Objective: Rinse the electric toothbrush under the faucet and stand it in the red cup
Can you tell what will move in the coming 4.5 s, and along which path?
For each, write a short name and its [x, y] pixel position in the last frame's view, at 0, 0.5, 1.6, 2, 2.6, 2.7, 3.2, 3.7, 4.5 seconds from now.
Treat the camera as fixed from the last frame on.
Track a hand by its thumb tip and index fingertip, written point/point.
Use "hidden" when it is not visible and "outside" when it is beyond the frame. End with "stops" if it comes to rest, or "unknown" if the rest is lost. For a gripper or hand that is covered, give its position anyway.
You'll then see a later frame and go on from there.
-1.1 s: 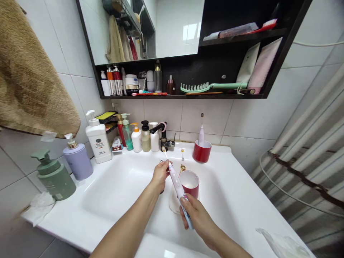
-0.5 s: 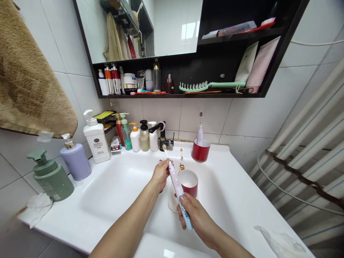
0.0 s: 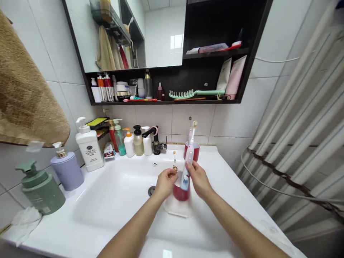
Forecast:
pink and blue electric toothbrush: [189, 159] [184, 169] [214, 141] stops
pink and blue electric toothbrush: [190, 135] [190, 135] [195, 136] [194, 149] [188, 167] [192, 161] [177, 195] [170, 187] [169, 188]
red cup: [181, 189] [186, 194] [212, 158] [216, 154] [211, 158] stops
red cup: [193, 152] [193, 152] [197, 151] [194, 165] [186, 191] [185, 192] [182, 185] stops
left hand: [177, 177]/[178, 173] [182, 192]/[185, 189] [198, 153]/[199, 147] [192, 170]/[194, 166] [186, 192]/[186, 182] [180, 182]/[178, 174] [170, 168]/[171, 170] [162, 166]/[163, 166] [159, 166]/[160, 166]
right hand: [186, 163]/[183, 166] [183, 172]/[181, 172] [212, 145]/[211, 145] [204, 149]/[204, 143] [187, 163]/[186, 162] [191, 159]/[189, 158] [176, 185]/[175, 195] [173, 195]/[172, 197] [171, 195]/[170, 198]

